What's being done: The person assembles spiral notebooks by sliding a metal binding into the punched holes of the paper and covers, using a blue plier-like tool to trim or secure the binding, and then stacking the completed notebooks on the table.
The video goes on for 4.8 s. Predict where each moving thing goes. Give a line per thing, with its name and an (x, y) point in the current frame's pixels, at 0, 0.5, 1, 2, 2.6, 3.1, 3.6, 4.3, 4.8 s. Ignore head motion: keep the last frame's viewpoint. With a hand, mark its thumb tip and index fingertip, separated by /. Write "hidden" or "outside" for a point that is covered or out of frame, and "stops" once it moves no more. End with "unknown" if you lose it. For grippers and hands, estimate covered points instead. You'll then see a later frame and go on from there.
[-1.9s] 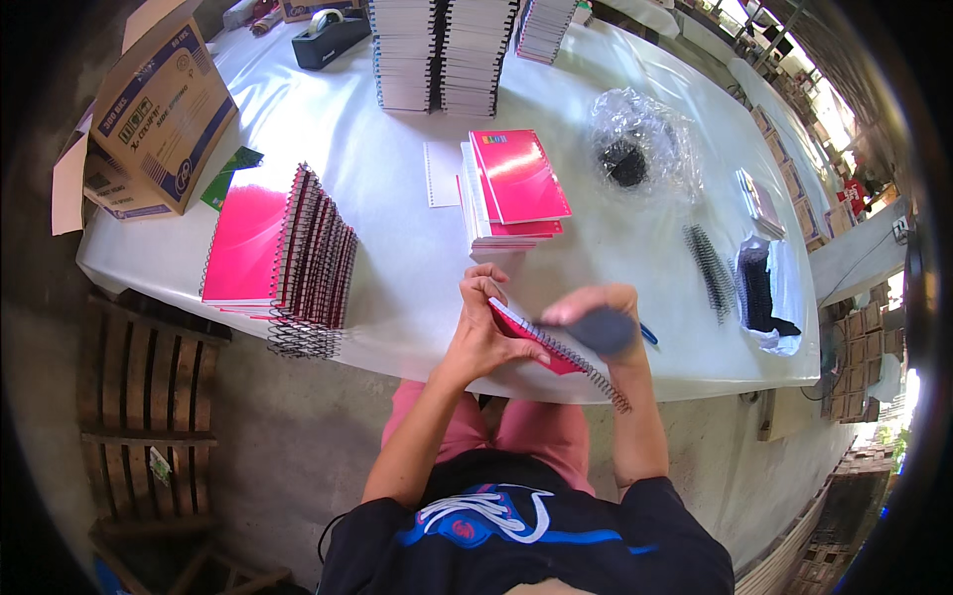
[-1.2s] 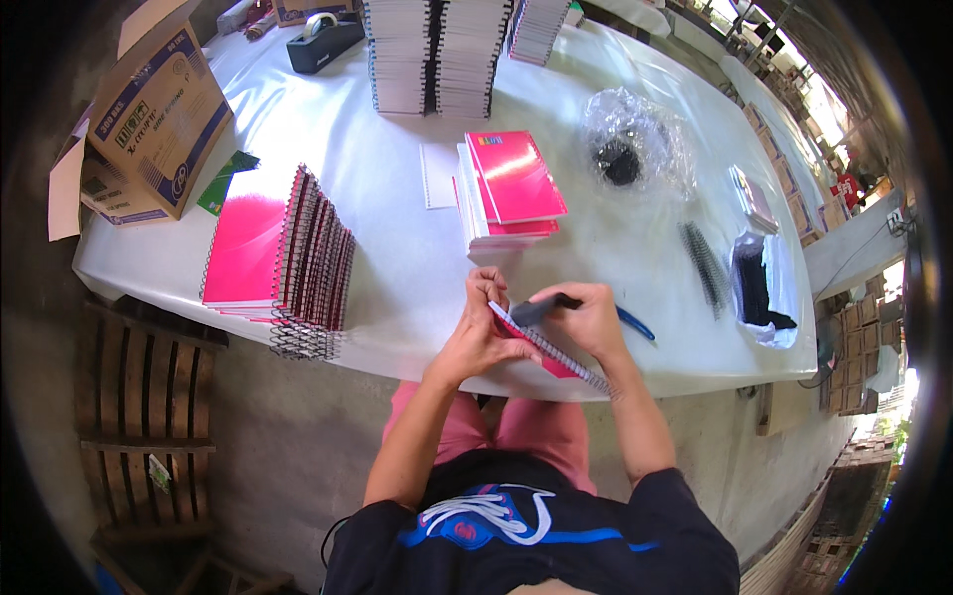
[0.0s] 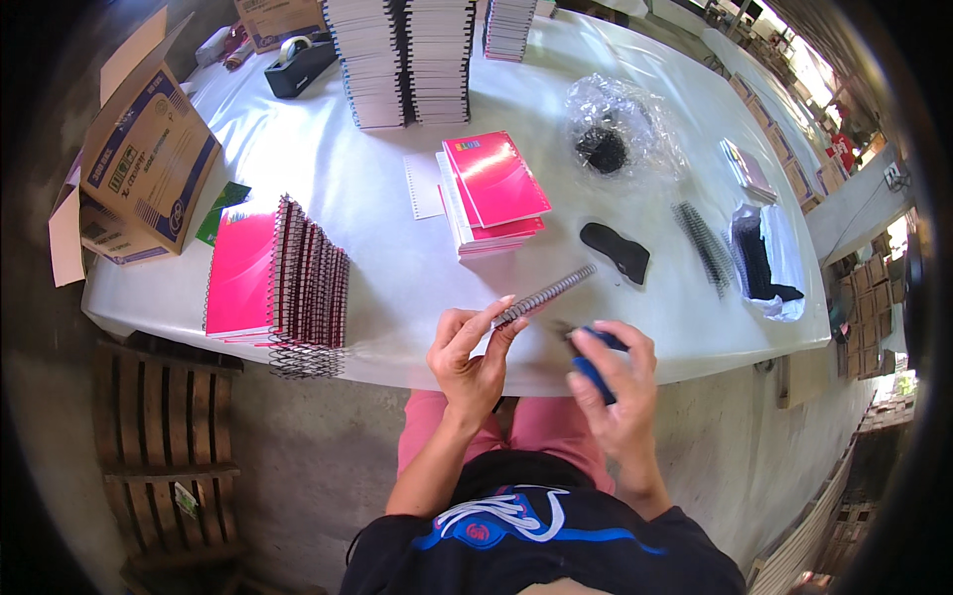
blue-handled pliers: (588, 357) (546, 372) (622, 316) (641, 306) stops
pink notebook: (529, 305) (514, 295) (507, 301) (262, 263) (240, 267) stops
pink notebook: (496, 178) (496, 178) (496, 178) (496, 178) (496, 178) (513, 261) (512, 329) (501, 334) (500, 334)
metal spiral coil: (543, 295) (535, 290) (506, 281) (218, 255) (207, 266) stops
metal spiral coil: hidden hidden hidden hidden hidden hidden hidden (636, 280) (571, 331)
left hand: (513, 323)/(503, 298) (509, 333)/(509, 309) (452, 317)/(439, 290) (201, 310)/(214, 272) (164, 416)/(154, 356) (546, 361)/(509, 329) (550, 337)/(512, 321) (539, 333)/(503, 324) (537, 340)/(504, 327)
right hand: (572, 378)/(580, 336) (544, 396)/(533, 357) (619, 325)/(629, 299) (260, 204)/(269, 182) (410, 146)/(440, 91) (563, 274)/(568, 257) (694, 243)/(711, 221) (633, 296)/(623, 256) (559, 346)/(552, 324)

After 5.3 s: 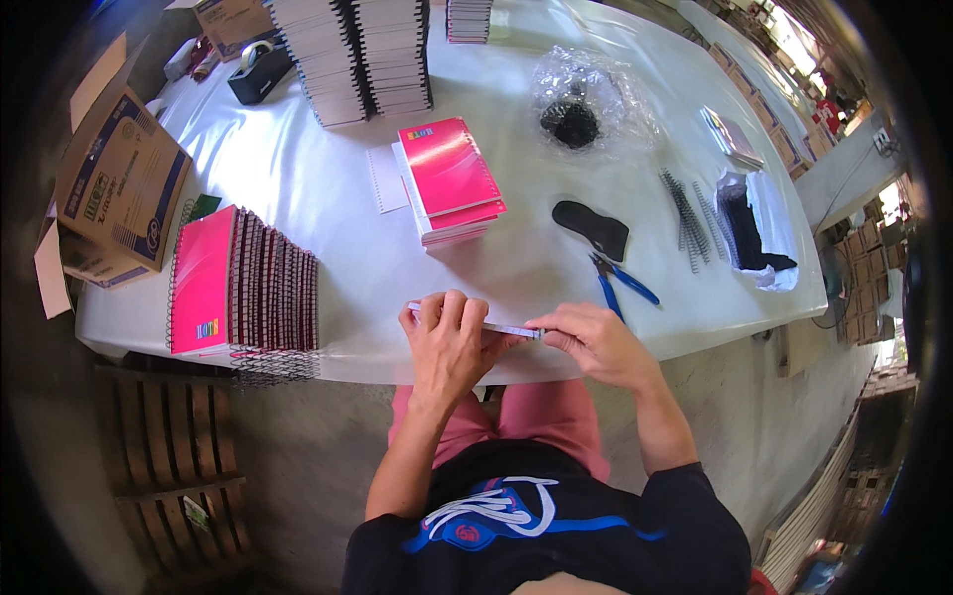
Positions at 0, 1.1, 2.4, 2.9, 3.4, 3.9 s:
black rubber pad: (591, 228) (575, 358) (525, 303) (515, 276) (560, 224) (560, 224)
blue-handled pliers: (616, 278) (616, 278) (616, 278) (616, 278) (612, 283) (543, 362)
pink notebook: (479, 324) (495, 333) (506, 317) (517, 327) (523, 319) (486, 286)
metal spiral coil: (542, 333) (583, 366) (560, 335) (535, 331) (534, 303) (510, 280)
left hand: (515, 337)/(481, 309) (529, 347)/(479, 321) (532, 329)/(474, 279) (536, 343)/(473, 277) (503, 307)/(487, 294) (495, 319)/(476, 316)
right hand: (546, 344)/(529, 319) (558, 312)/(539, 304) (532, 293)/(519, 284) (524, 275)/(514, 261) (605, 314)/(635, 277) (534, 395)/(537, 337)

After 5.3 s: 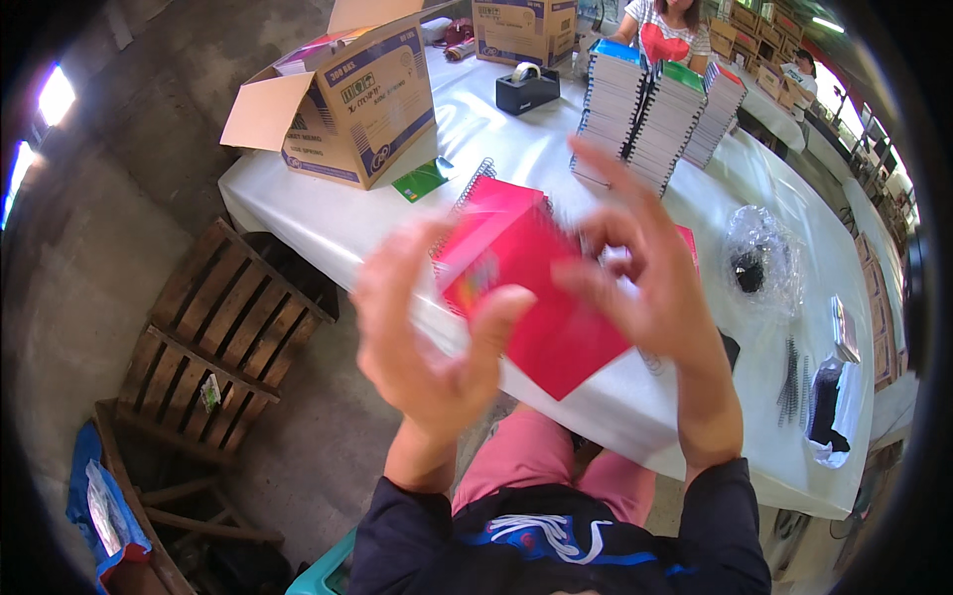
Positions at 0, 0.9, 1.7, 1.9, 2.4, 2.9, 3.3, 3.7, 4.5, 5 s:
black rubber pad: (730, 351) (730, 351) (730, 351) (730, 351) (730, 351) (730, 351) (730, 351) (730, 351) (746, 361) (702, 438)
pink notebook: (539, 300) (487, 225) stops
pink notebook: (686, 244) (678, 262) (662, 376) (657, 377) (659, 382) (650, 376) (649, 374) (649, 368) (646, 389) (650, 392)
metal spiral coil: (596, 275) (529, 244) stops
metal spiral coil: hidden hidden hidden hidden hidden (796, 348) (697, 399) (689, 403) (685, 434) (689, 441)
left hand: (524, 297)/(392, 219) (509, 455)/(486, 386) (679, 408)/(675, 375) (675, 402)/(662, 377) (668, 395)/(659, 378) (664, 395)/(655, 374) (664, 398)/(655, 377) (667, 399)/(659, 367) (654, 417)/(641, 384) (654, 420)/(645, 382)
right hand: (561, 281)/(574, 164) (681, 271)/(698, 277) (789, 375)/(811, 362) (789, 387)/(800, 372) (783, 378)/(794, 361) (785, 372)/(793, 337) (686, 402)/(693, 383) (683, 413)/(682, 392) (732, 376)/(732, 357) (684, 404)/(678, 390)

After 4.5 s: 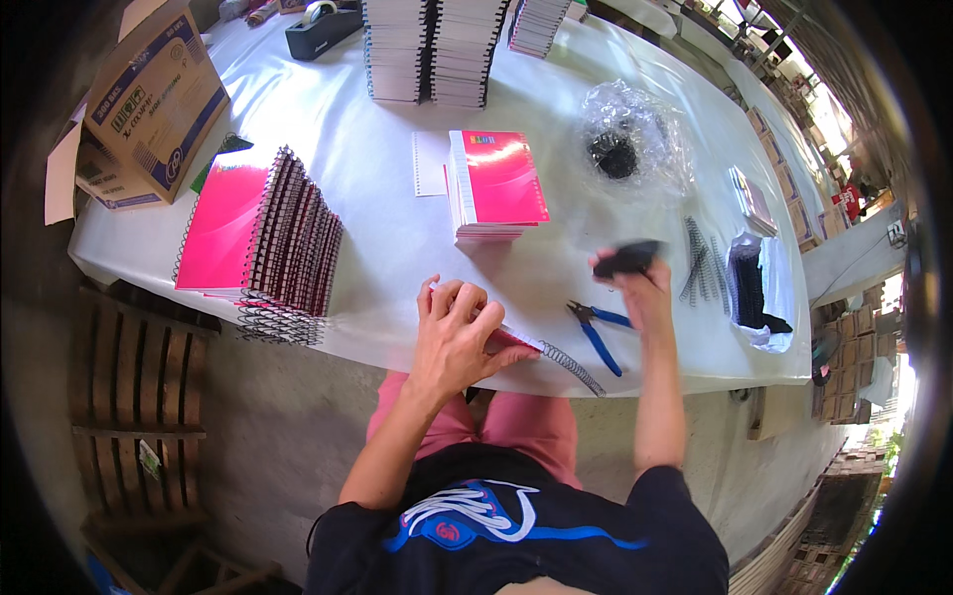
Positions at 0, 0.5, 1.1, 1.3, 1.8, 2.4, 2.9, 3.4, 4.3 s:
black rubber pad: (628, 260) (594, 365) (565, 315) (549, 295) (496, 317) (621, 258) stops
blue-handled pliers: (596, 326) (596, 326) (596, 326) (596, 326) (596, 326) (598, 328) (536, 360) (529, 357) (629, 314)
pink notebook: (496, 332) (502, 334) (505, 330) (506, 328) (505, 322) (510, 300) (514, 280) (499, 284) (223, 208)
metal spiral coil: (570, 366) (578, 373) (553, 349) (548, 345) (529, 334) (523, 286) (524, 280) (510, 274) (182, 202)
left hand: (526, 355)/(494, 322) (526, 358)/(499, 318) (523, 339)/(481, 291) (522, 340)/(481, 285) (519, 346)/(463, 274) (491, 302)/(479, 294) (486, 316)/(490, 289) (479, 311)/(459, 288) (132, 306)/(143, 252)
right hand: (615, 280)/(609, 258) (561, 328)/(547, 315) (540, 312)/(533, 299) (533, 305)/(522, 289) (510, 297)/(493, 281) (586, 333)/(613, 298) (512, 371)/(537, 329) (521, 371)/(528, 339) (262, 141)/(264, 116)

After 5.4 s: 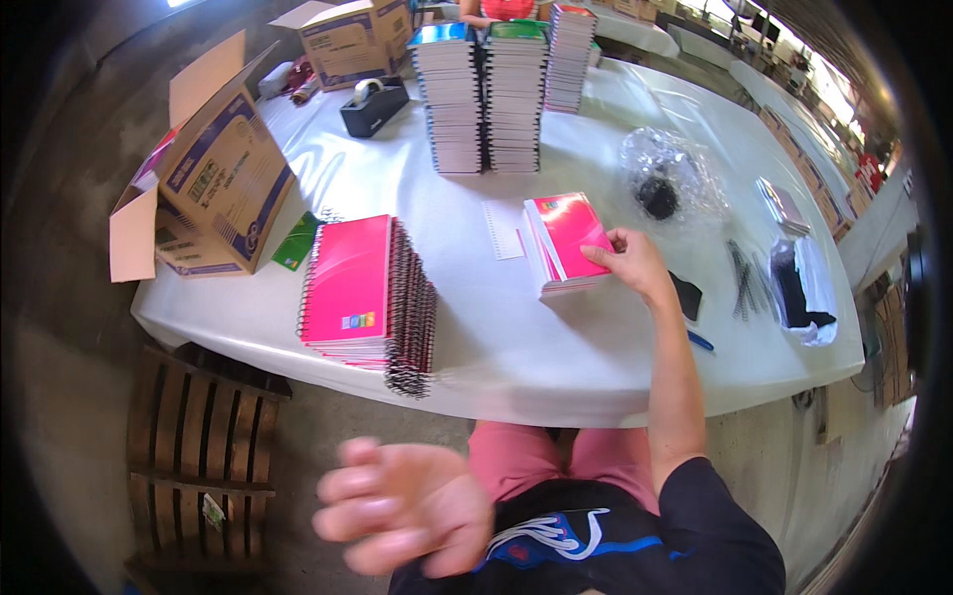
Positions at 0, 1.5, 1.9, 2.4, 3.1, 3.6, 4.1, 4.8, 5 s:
black rubber pad: (686, 296) (686, 296) (686, 296) (686, 296) (649, 369) (664, 372) (617, 365) (596, 323) (591, 322)
pink notebook: (573, 235) (573, 358) (569, 361) (574, 371) (580, 371) (584, 371) (577, 363) (594, 362) (597, 362)
metal spiral coil: hidden (701, 308) (643, 353) (633, 373) (655, 398) (655, 394) (640, 387) (617, 365) (608, 362)
left hand: (433, 569)/(375, 520) (609, 357)/(587, 348) (605, 359)/(583, 348) (606, 377)/(581, 341) (612, 384)/(578, 358) (616, 386)/(582, 360) (610, 378)/(571, 344) (611, 383)/(557, 328) (610, 377)/(557, 327)
right hand: (584, 254)/(602, 245) (696, 302)/(686, 278) (634, 360)/(626, 348) (634, 374)/(620, 355) (639, 369)/(635, 360) (631, 359)/(622, 349) (622, 353)/(614, 344) (595, 334)/(586, 322) (599, 329)/(587, 317)

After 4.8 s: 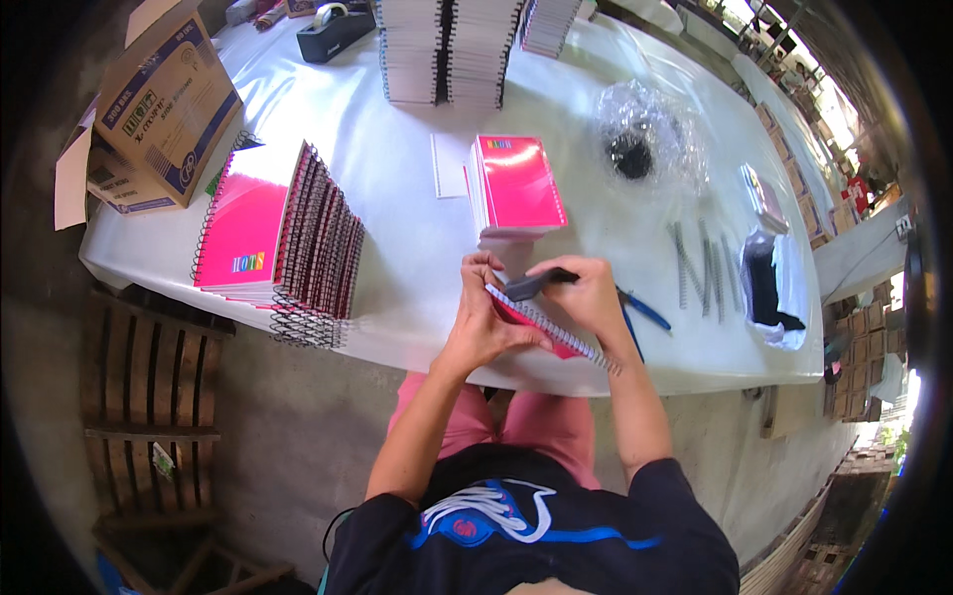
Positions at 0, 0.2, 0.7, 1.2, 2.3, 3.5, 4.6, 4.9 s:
black rubber pad: (536, 283) (530, 281) (638, 245) stops
blue-handled pliers: (636, 309) (636, 309) (623, 307) (566, 351) (631, 320) stops
pink notebook: (533, 324) (537, 325) (537, 298) (525, 282) (452, 292) (262, 213) (243, 209) (243, 209)
pink notebook: (520, 181) (520, 181) (520, 181) (520, 181) (520, 181) (520, 181) (497, 316) (499, 317)
metal spiral coil: (558, 332) (549, 327) (551, 286) (548, 278) (429, 242) (215, 206) (208, 211) (208, 211)
left hand: (550, 350)/(493, 281) (548, 343)/(493, 281) (518, 305)/(507, 294) (519, 316)/(513, 302) (359, 386)/(300, 344) (188, 281)/(217, 226) (578, 353)/(567, 302) (576, 347)/(555, 297)
right hand: (537, 293)/(527, 279) (542, 288)/(529, 273) (619, 319)/(642, 288) (548, 376)/(552, 331) (521, 255)/(533, 181) (293, 127)/(290, 132) (561, 344)/(559, 319) (686, 259)/(694, 245)

